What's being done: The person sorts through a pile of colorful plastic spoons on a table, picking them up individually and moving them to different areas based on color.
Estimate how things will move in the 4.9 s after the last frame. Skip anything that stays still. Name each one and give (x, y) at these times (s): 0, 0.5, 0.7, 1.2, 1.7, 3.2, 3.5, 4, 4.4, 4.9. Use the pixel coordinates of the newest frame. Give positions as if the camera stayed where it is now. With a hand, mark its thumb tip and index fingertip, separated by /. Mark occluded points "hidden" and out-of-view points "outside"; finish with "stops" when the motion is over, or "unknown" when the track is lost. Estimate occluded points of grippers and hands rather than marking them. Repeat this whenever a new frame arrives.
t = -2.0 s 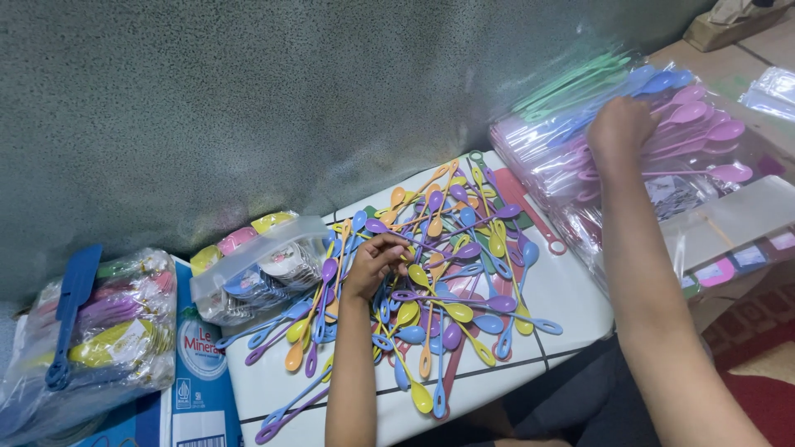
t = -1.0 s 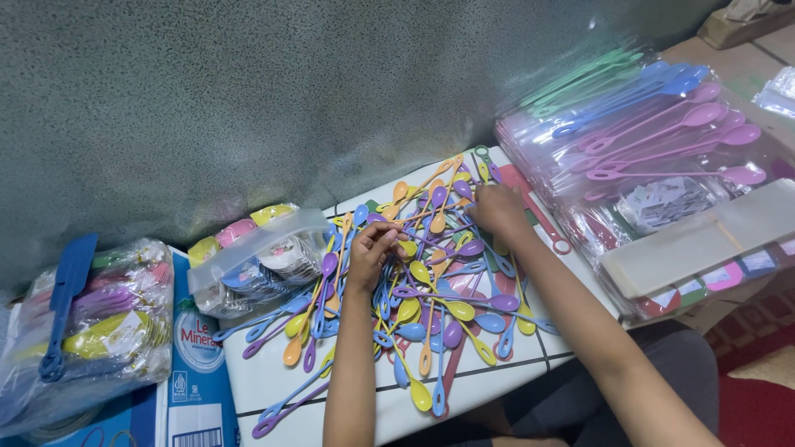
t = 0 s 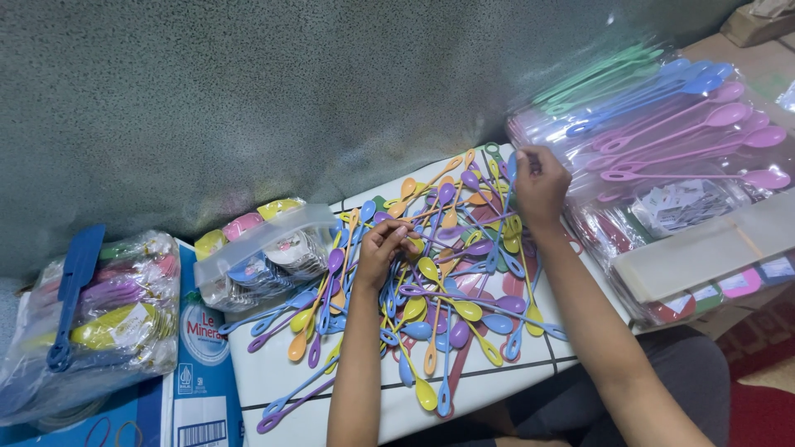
blue long-handled plastic spoon: (503, 215) (470, 200) (464, 199) (446, 208) (452, 205) (408, 207) (393, 216) (429, 201) (438, 208) (419, 199)
left hand: (403, 228)/(411, 225) (413, 230)/(410, 218) (415, 232)/(415, 228) (409, 228)/(411, 228) (394, 223)/(398, 223) (354, 221)/(355, 220) (346, 219)/(338, 218) (373, 224)/(378, 214) (394, 233)/(394, 219) (366, 222)/(365, 208)
right hand: (518, 154)/(518, 151) (525, 161)/(528, 160) (523, 167)/(529, 164) (429, 212)/(487, 152) (475, 184)/(516, 165) (475, 184)/(468, 185) (455, 201)/(447, 198) (477, 183)/(489, 166) (464, 189)/(496, 167) (489, 183)/(484, 174)

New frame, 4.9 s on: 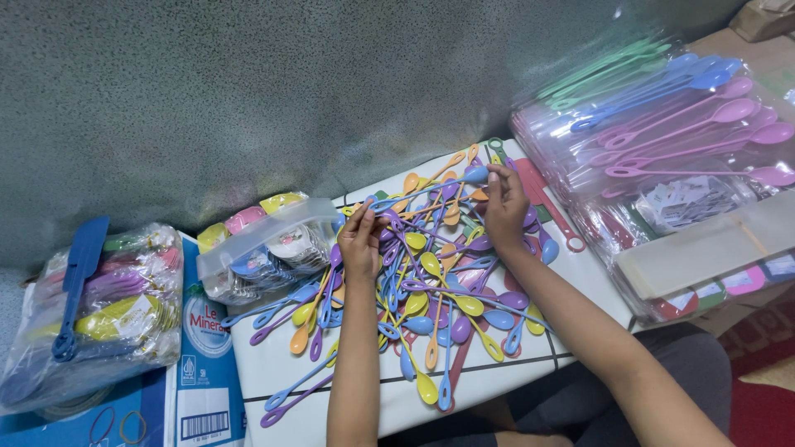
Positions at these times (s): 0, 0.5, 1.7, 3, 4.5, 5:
blue long-handled plastic spoon: (424, 190) (418, 193) (403, 201) (425, 196) stops
left hand: (371, 214)/(369, 200) (364, 211)/(362, 199) (352, 212)/(355, 205) (367, 211)/(371, 199) (390, 212)/(374, 222) (399, 210)/(396, 201)
right hand: (494, 176)/(488, 167) (478, 177)/(484, 173) (465, 189)/(465, 188) (486, 177)/(479, 169) (447, 201)/(469, 205) (453, 189)/(448, 191)

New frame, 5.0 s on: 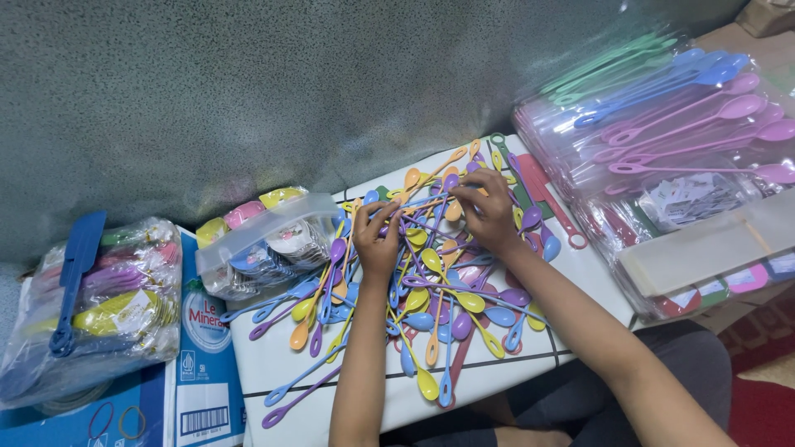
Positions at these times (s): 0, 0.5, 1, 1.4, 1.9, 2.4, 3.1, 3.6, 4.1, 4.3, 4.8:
blue long-handled plastic spoon: (425, 201) (428, 208) (428, 206) (427, 208) (421, 209) (423, 209) (428, 221) (452, 220) (510, 201) (517, 193) (519, 184)
clear plastic sleeve: hidden hidden hidden hidden hidden (278, 224) (327, 210) (426, 207) (431, 192) (428, 189) (423, 186)
left hand: (401, 210)/(398, 201) (410, 220)/(407, 211) (406, 216)/(396, 216) (406, 216)/(400, 210) (409, 221)/(401, 193) (312, 219)/(313, 213) (367, 212)/(369, 211) (407, 220)/(404, 218) (382, 213)/(379, 211) (374, 212)/(366, 208) (362, 206)/(362, 201)
right hand: (456, 189)/(451, 191) (443, 213)/(446, 205) (444, 204)/(444, 200) (449, 205)/(445, 205) (444, 209)/(436, 204) (448, 199)/(441, 195) (436, 214)/(437, 206) (447, 199)/(448, 198) (490, 170)/(495, 174) (488, 171)/(497, 153) (488, 161)/(486, 157)

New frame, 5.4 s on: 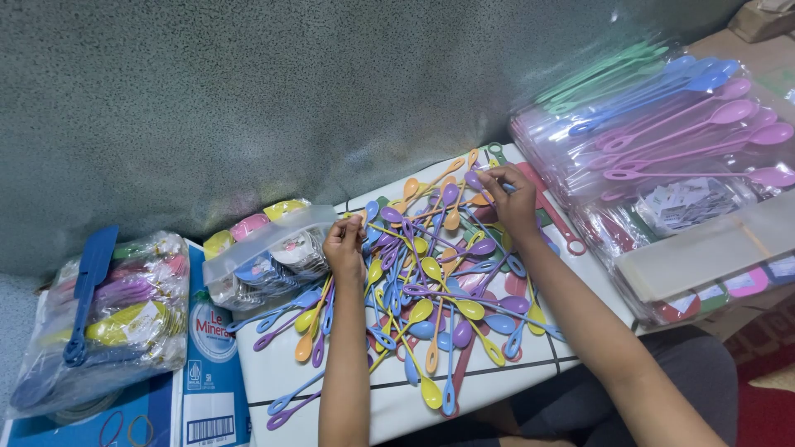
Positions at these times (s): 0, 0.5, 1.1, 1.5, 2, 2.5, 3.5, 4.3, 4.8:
blue long-handled plastic spoon: (509, 190) (509, 195) (482, 222) (475, 229) (519, 208) (507, 207) (458, 210) (444, 196) (429, 199)
clear plastic sleeve: (422, 199) (421, 203) (409, 220) (405, 226) (408, 220) (402, 219) (403, 218) (418, 209) (420, 205)
left hand: (356, 217)/(357, 219) (351, 215)/(356, 225) (401, 229)/(400, 214) (392, 224)/(393, 221) (379, 219)/(382, 221) (386, 221)/(388, 222) (389, 223)/(386, 217) (379, 219)/(375, 213) (379, 219)/(375, 212)
right hand: (477, 173)/(479, 176) (479, 174)/(482, 182) (444, 204)/(448, 209) (439, 211)/(442, 211) (523, 179)/(463, 189) (512, 176)/(455, 191) (459, 199)/(460, 174) (492, 176)/(505, 172) (483, 185)/(489, 177)

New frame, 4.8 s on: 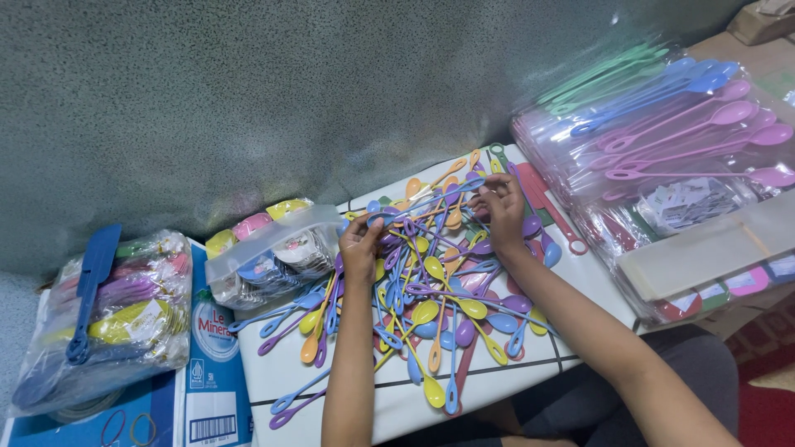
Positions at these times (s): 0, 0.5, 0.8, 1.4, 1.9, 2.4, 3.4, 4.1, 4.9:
blue long-handled plastic spoon: (429, 200) (409, 206) (381, 222) (373, 228) (366, 232) (352, 224) (415, 230) (492, 139) (643, 84)
clear plastic sleeve: (420, 206) (409, 208) (391, 217) (384, 224) (375, 229) (362, 224) (419, 218) (496, 137) (643, 84)
left hand: (379, 220)/(375, 213) (380, 220)/(377, 213) (390, 221)/(386, 216) (401, 228)/(399, 224) (403, 229)/(403, 223) (390, 223)/(393, 217) (415, 252)/(425, 246) (398, 221)/(402, 218) (397, 221)/(400, 220)
right hand: (483, 187)/(489, 179) (465, 203)/(468, 181) (445, 225)/(444, 198) (446, 226)/(438, 215) (432, 234)/(429, 222) (436, 229)/(451, 215) (432, 234)/(416, 227) (489, 148)/(486, 139) (627, 95)/(617, 93)

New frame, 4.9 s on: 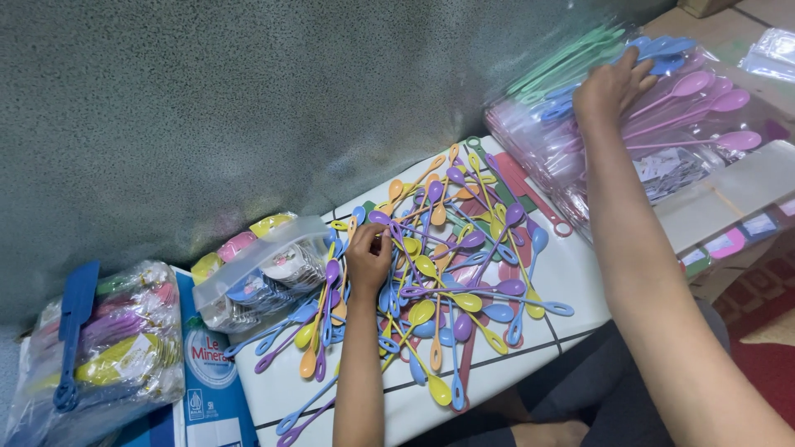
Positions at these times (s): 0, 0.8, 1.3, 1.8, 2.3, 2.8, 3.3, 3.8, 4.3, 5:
blue long-handled plastic spoon: (482, 231) (482, 231) (482, 231) (479, 232) (480, 233) (493, 219) (487, 183) (448, 210) (434, 215) (420, 211)
left hand: (386, 231)/(389, 230) (385, 231)/(388, 229) (386, 232)/(389, 227) (390, 236)/(390, 226) (386, 234)/(385, 225) (388, 236)/(385, 229) (381, 234)/(381, 232) (407, 241)/(389, 226) (404, 245)/(402, 234) (386, 241)/(391, 234)
right hand: (594, 84)/(585, 82) (563, 75)/(555, 68) (456, 205)/(462, 206) (448, 217)/(451, 213) (449, 217)/(452, 212) (445, 220)/(449, 217) (458, 202)/(456, 201) (436, 219)/(434, 222) (406, 237)/(407, 228) (441, 186)/(457, 159)

